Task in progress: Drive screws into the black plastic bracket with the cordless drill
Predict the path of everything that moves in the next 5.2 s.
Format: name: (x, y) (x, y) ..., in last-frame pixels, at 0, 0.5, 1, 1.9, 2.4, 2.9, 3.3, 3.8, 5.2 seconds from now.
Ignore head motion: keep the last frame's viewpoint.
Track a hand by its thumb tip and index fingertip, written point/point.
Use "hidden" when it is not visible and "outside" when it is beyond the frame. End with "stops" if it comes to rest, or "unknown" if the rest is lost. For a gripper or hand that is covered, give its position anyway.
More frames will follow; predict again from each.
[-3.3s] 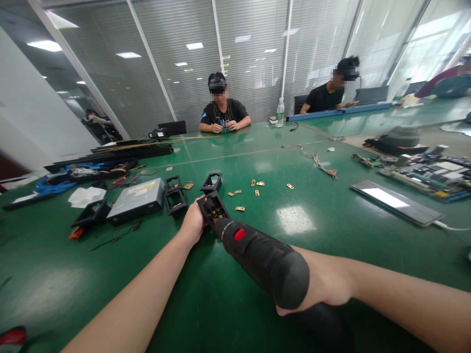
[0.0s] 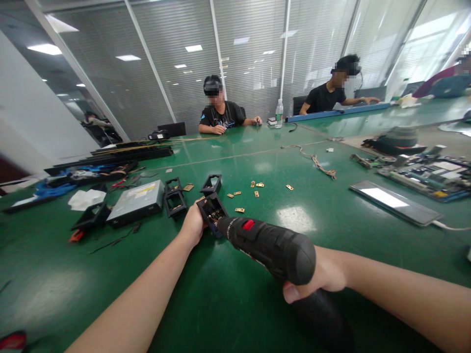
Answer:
right hand: (286, 317)/(245, 263) (285, 321)/(241, 258) (286, 321)/(240, 253) (289, 317)/(240, 242) (291, 319)/(240, 242) (289, 312)/(241, 235) stops

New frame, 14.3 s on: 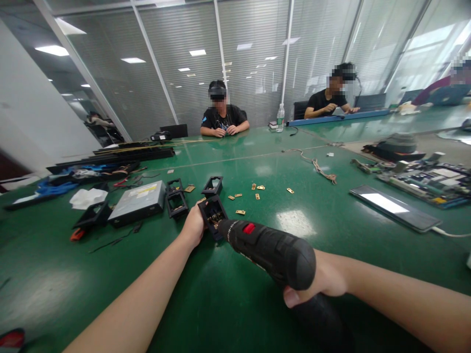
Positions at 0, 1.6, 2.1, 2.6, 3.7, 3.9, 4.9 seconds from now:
right hand: (281, 319)/(244, 254) (285, 324)/(244, 254) (282, 320)/(245, 258) (283, 322)/(242, 255) (286, 326)/(243, 260) (288, 328)/(263, 285) (286, 325)/(242, 259)

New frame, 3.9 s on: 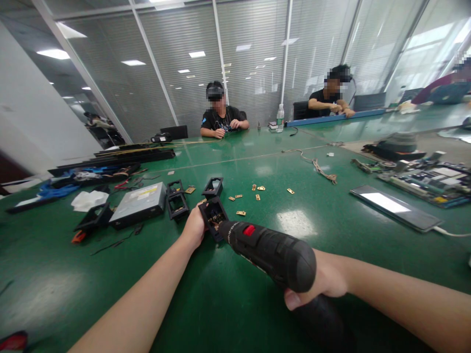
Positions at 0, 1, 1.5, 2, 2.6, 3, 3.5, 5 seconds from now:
right hand: (290, 330)/(264, 287) (287, 327)/(243, 261) (286, 326)/(243, 258) unknown

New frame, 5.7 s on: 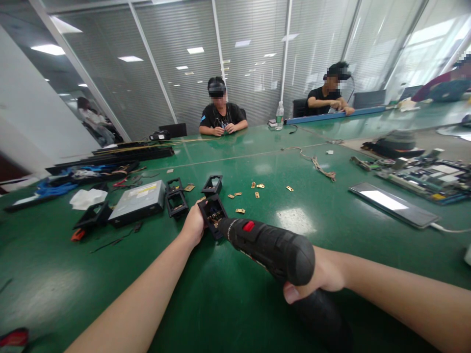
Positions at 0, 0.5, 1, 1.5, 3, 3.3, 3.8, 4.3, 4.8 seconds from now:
right hand: (287, 319)/(244, 258) (288, 320)/(247, 265) (287, 318)/(246, 263) (288, 316)/(244, 250) (295, 303)/(257, 274) (295, 304)/(258, 273) (296, 303)/(257, 273) (295, 304)/(258, 272) (297, 308)/(263, 274)

